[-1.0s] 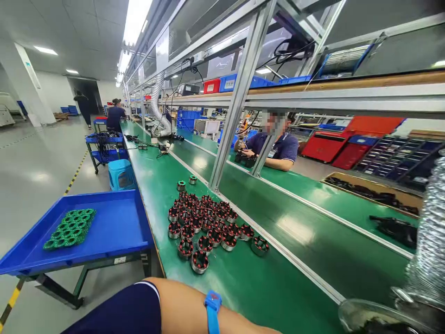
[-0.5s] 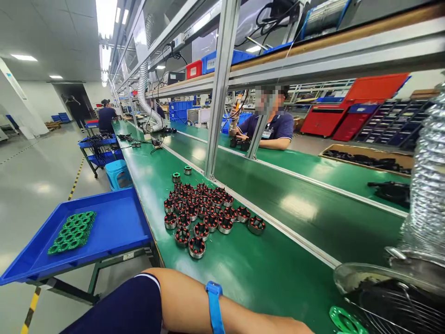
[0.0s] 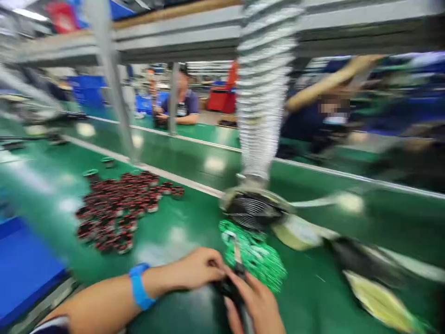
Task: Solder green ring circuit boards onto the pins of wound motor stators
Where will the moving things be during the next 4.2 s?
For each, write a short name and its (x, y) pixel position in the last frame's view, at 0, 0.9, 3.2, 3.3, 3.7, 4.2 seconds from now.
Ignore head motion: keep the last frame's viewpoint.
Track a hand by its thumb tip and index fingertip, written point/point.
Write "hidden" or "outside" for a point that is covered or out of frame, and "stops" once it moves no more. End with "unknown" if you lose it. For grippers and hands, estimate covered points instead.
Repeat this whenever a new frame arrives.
soldering iron: (242, 283) outside hidden hidden outside outside
left hand: (228, 281)/(221, 280) (221, 265)/(218, 267) (227, 279)/(222, 277) (223, 276)/(221, 276) (219, 269)/(218, 270) (222, 265)/(218, 269)
right hand: (233, 300)/(226, 276) (282, 316)/(268, 295) unknown

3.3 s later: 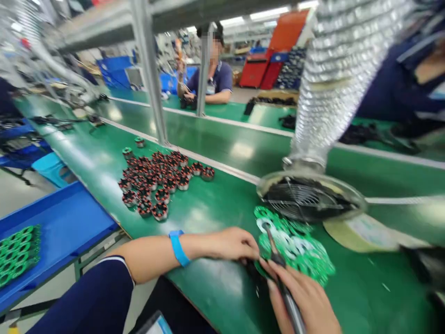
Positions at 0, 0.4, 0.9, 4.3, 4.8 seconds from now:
soldering iron: hidden outside outside hidden (284, 283)
left hand: (259, 259)/(256, 259) (254, 252)/(253, 253) (258, 249)/(253, 252) (260, 266)/(258, 261) (274, 262)/(252, 255)

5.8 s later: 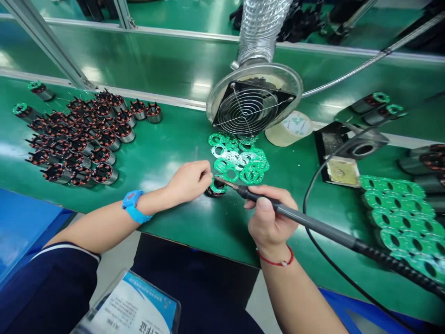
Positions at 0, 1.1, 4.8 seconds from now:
soldering iron: (282, 210) (269, 197) hidden
wound motor stator with green ring board: (216, 187) (218, 184) (25, 97)
left hand: (207, 174)/(205, 181) (205, 175)/(206, 179) (41, 96)/(38, 94)
right hand: (258, 197)/(249, 190) (249, 186)/(254, 168) unknown

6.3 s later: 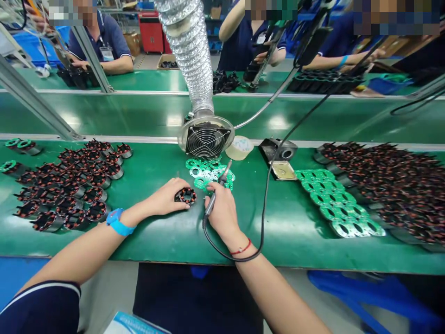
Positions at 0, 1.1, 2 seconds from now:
soldering iron: (213, 198) (224, 207) (253, 226)
wound motor stator: (186, 196) (183, 200) (193, 204)
left hand: (189, 207)/(191, 191) (186, 211)/(193, 191) (198, 216)/(199, 198)
right hand: (209, 198)/(206, 186) (212, 197)/(210, 186) (235, 217)/(231, 215)

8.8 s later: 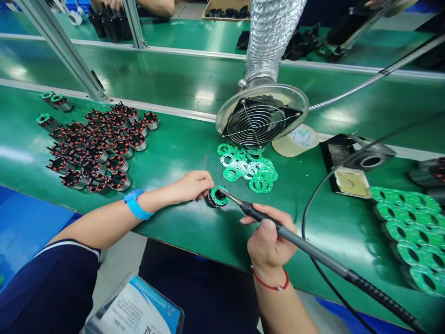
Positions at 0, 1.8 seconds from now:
soldering iron: (278, 227) (236, 206)
left hand: (210, 185)/(209, 188) (216, 197)/(214, 195)
right hand: (262, 217)/(255, 206) (219, 208)/(219, 193)

